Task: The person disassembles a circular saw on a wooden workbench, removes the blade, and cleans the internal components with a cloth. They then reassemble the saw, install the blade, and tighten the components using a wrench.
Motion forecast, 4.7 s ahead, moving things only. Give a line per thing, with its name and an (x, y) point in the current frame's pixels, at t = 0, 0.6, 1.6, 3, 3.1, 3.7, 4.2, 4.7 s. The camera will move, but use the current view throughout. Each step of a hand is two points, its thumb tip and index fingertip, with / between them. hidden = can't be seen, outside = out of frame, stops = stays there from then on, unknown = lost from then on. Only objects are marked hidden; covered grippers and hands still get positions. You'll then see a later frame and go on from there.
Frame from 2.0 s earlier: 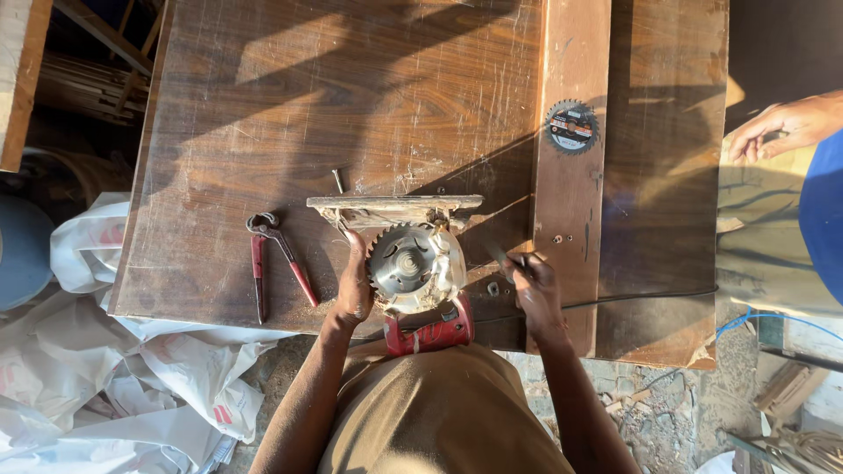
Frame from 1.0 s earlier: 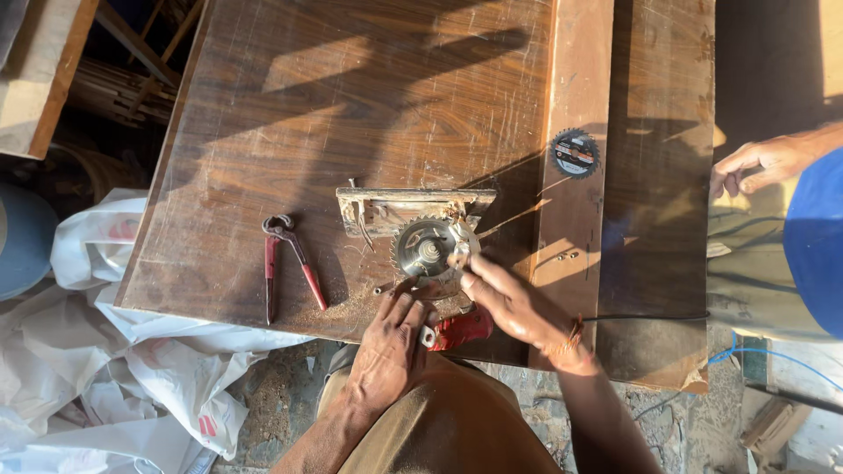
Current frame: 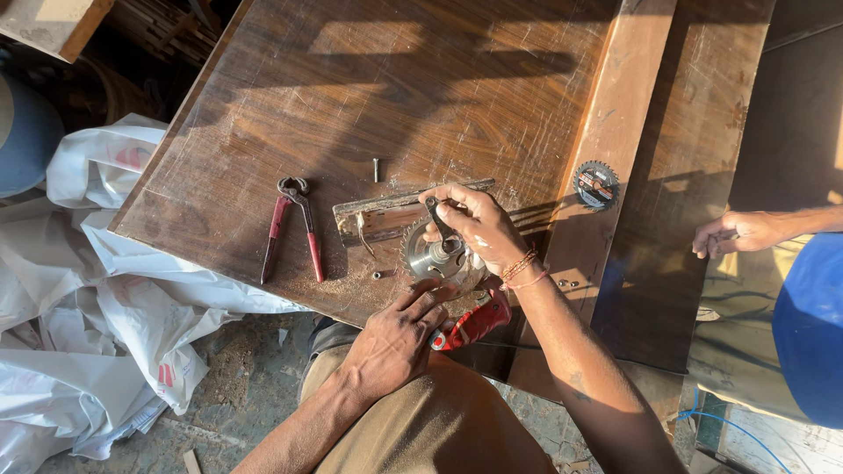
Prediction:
black spanner: (437, 221) (424, 234) (426, 252) (432, 259) (432, 259) hidden hidden hidden
left hand: (423, 339)/(443, 316) (424, 343)/(445, 321) (403, 274)/(432, 250) (402, 273)/(439, 250) (398, 272)/(439, 251) (408, 289)/(438, 258) (418, 305)/(437, 256) (410, 300)/(434, 261)
right hand: (434, 214)/(422, 206) (417, 228)/(420, 212) (455, 285)/(455, 262) (465, 281)/(471, 264) (460, 284)/(470, 265) (469, 282)/(468, 263) (463, 288)/(467, 257) (462, 291)/(465, 261)

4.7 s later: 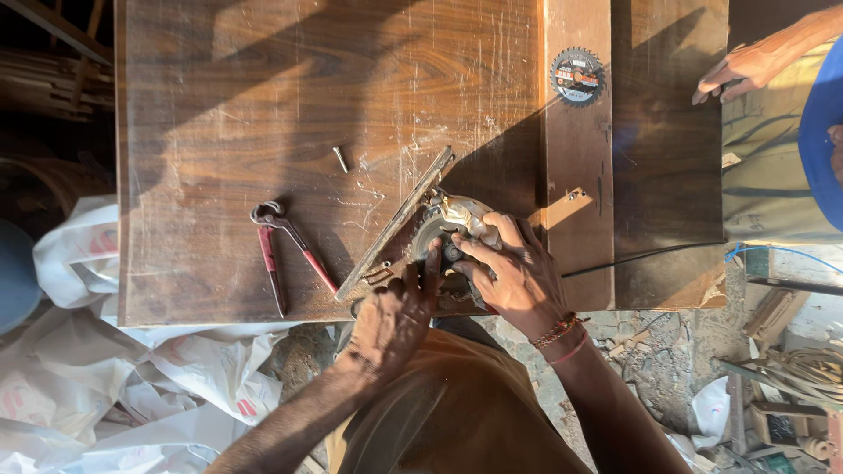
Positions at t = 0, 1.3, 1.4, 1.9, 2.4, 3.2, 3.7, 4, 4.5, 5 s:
flat silver wrench: hidden (495, 337) (492, 324) (499, 245) (460, 233) (476, 281) (468, 272) (468, 264) (468, 263) (459, 260)
black spanner: hidden (438, 283) (435, 284) (433, 281) (436, 265) (435, 274) (438, 287) (444, 287) (450, 289) (442, 281)
left hand: (417, 290)/(427, 244) (435, 298)/(440, 252) (435, 296)/(437, 252) (433, 295)/(426, 258) (429, 296)/(424, 252) (438, 297)/(426, 255) (445, 317)/(432, 266) (435, 319)/(439, 269) (426, 308)/(437, 269) (408, 275)/(435, 233)
right hand: (466, 268)/(458, 238) (497, 314)/(488, 286) (488, 309)/(488, 270) (494, 263)/(508, 232) (469, 246)/(477, 234) (475, 282)/(483, 241) (483, 277)/(468, 253) (496, 267)/(475, 249) (496, 263)/(481, 249) (425, 318)/(470, 245)

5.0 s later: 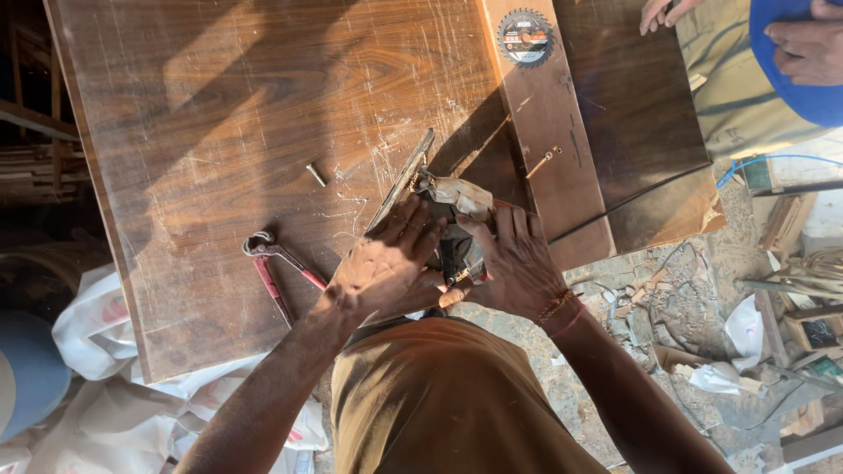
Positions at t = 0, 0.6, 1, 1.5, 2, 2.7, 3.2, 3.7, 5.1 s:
red circular saw: (445, 226) (437, 226) (429, 226) (435, 230) (435, 237) (440, 238) (436, 228) (432, 223) (419, 226)
flat silver wrench: (458, 233) (446, 237) (444, 238) (456, 240) (451, 244) (458, 244) (446, 237) (442, 231) (434, 224)
black spanner: (450, 258) (436, 260) (430, 260) (441, 263) (461, 269) (470, 270) (461, 257) (457, 246) (429, 252)
left hand: (417, 263)/(429, 215) (391, 228)/(418, 209) (384, 224)/(410, 214) (406, 271)/(430, 218) (417, 280)/(471, 198) (416, 269)/(477, 192) (401, 284)/(472, 188) (404, 282)/(482, 200) (427, 262)/(417, 183)
right hand: (443, 297)/(465, 216) (417, 291)/(458, 221) (415, 287)/(469, 211) (415, 298)/(491, 217) (419, 296)/(495, 222) (418, 291)/(502, 222) (461, 261)/(454, 221) (449, 249)/(448, 214) (441, 220)/(440, 181)

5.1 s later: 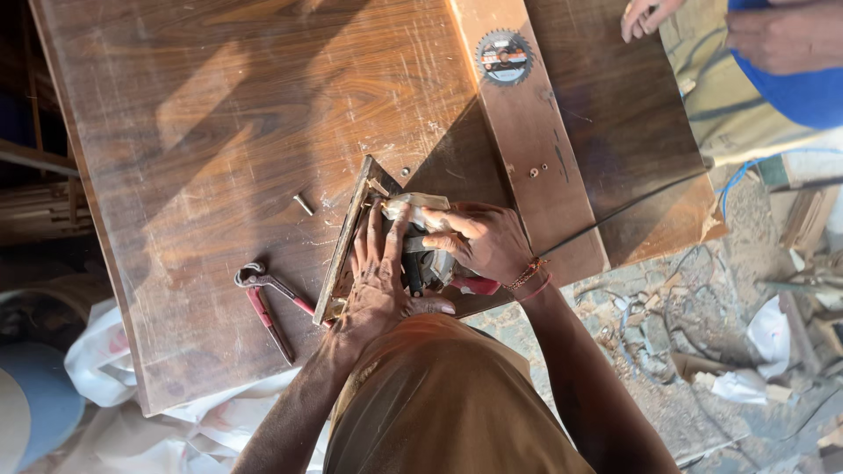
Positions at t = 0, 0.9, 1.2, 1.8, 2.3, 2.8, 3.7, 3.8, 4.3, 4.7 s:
red circular saw: (411, 246) (394, 260) (388, 239) (407, 232) (413, 234) (411, 234) (414, 232) (417, 231) (416, 228) (417, 218)
flat silver wrench: (424, 244) (420, 253) (413, 238) (421, 222) (425, 238) (407, 250) (412, 246) (415, 245) (418, 239) (420, 225)
black spanner: (414, 271) (396, 288) (394, 268) stops
left hand: (424, 280)/(407, 205) (428, 313)/(348, 259) (448, 328)/(421, 308) (467, 289)/(456, 270) (454, 290)/(454, 266) (468, 307)/(468, 290) (479, 308)/(478, 294) (481, 306)/(479, 292) (483, 305)/(477, 297) (481, 296)/(483, 279)
right hand: (430, 239)/(427, 202) (424, 280)/(424, 204) (411, 256)/(427, 193) (425, 206)/(431, 187) (437, 226)/(434, 205) (422, 252)/(407, 237) (420, 256)/(414, 242) (423, 257)/(417, 243) (431, 257)/(417, 238) (439, 241)/(420, 222)

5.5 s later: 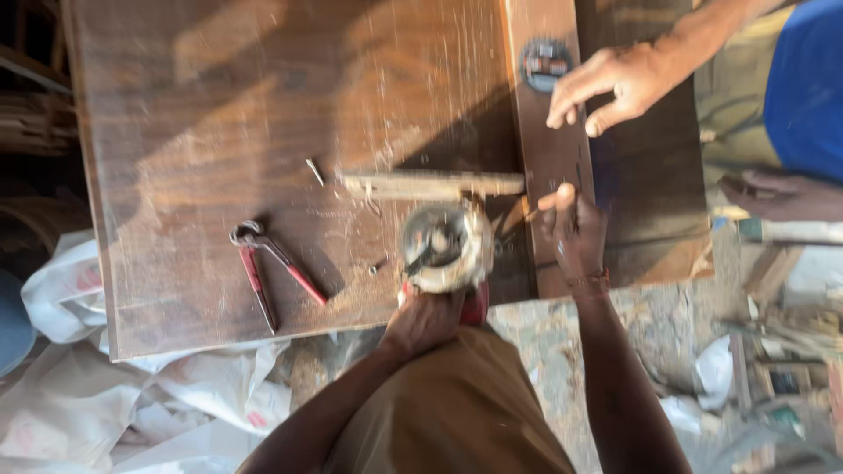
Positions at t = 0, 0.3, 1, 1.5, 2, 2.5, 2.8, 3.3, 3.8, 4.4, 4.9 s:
red circular saw: (443, 241) (430, 238) (417, 225) (423, 240) (422, 232) (434, 230) (431, 227) (440, 235) (434, 236) (428, 233) (424, 225)
flat silver wrench: hidden hidden hidden (532, 250) (455, 240) (451, 236) (444, 230) (460, 228) (461, 226) (459, 222) (447, 223)
left hand: (452, 308)/(454, 284) (469, 323)/(453, 273) (451, 316)/(437, 271) (455, 317)/(445, 271) (449, 303)/(448, 270) (458, 301)/(447, 285) (455, 299)/(452, 287) (462, 297)/(456, 274) (458, 297)/(453, 278) (455, 302)/(451, 289) (436, 298)/(438, 278)
right hand: (554, 197)/(544, 200) (558, 235)/(561, 231) (484, 290)/(490, 280) (543, 290)/(546, 278) (470, 247)/(459, 229) (467, 244)/(453, 225) (461, 238)/(448, 215) (466, 202)/(483, 203) (511, 172)/(478, 205) (501, 160)/(473, 187) (452, 208)/(451, 193)

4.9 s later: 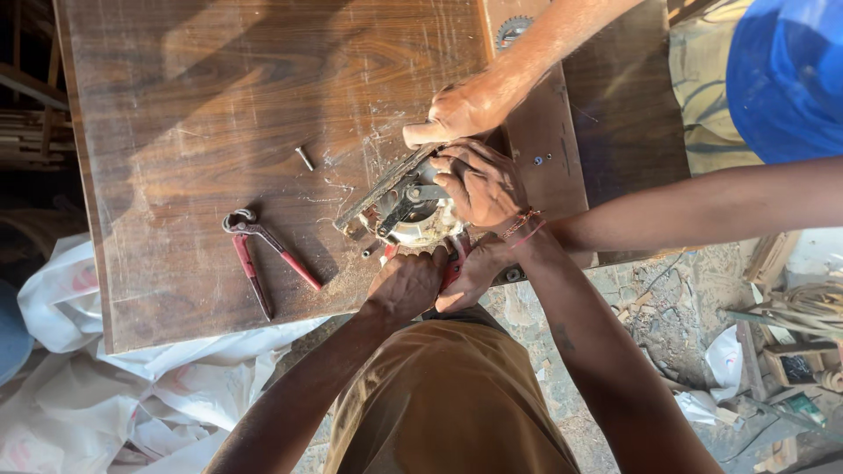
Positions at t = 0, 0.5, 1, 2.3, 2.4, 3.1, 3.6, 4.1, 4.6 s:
red circular saw: (415, 204) (411, 208) (411, 200) (402, 223) (404, 235) (420, 265) (424, 265) (428, 255) (416, 252)
flat silver wrench: (432, 192) (427, 194) (420, 183) (417, 213) (423, 222) (440, 253) (442, 257) (447, 246) (457, 233)
left hand: (428, 277)/(430, 257) (439, 287)/(435, 266) (431, 277)/(435, 244) (425, 299)/(424, 273) (428, 318)/(426, 280) (410, 313)/(365, 255) (415, 317)/(375, 275) (417, 302)/(371, 268) (407, 301)/(362, 268)
right hand: (437, 176)/(436, 162) (430, 180)/(434, 173) (406, 206)/(429, 178) (439, 229)/(422, 198) (443, 240)/(425, 211) (447, 267)/(461, 217) (430, 323)/(461, 213) (437, 304)/(473, 212) (471, 262)/(465, 216)

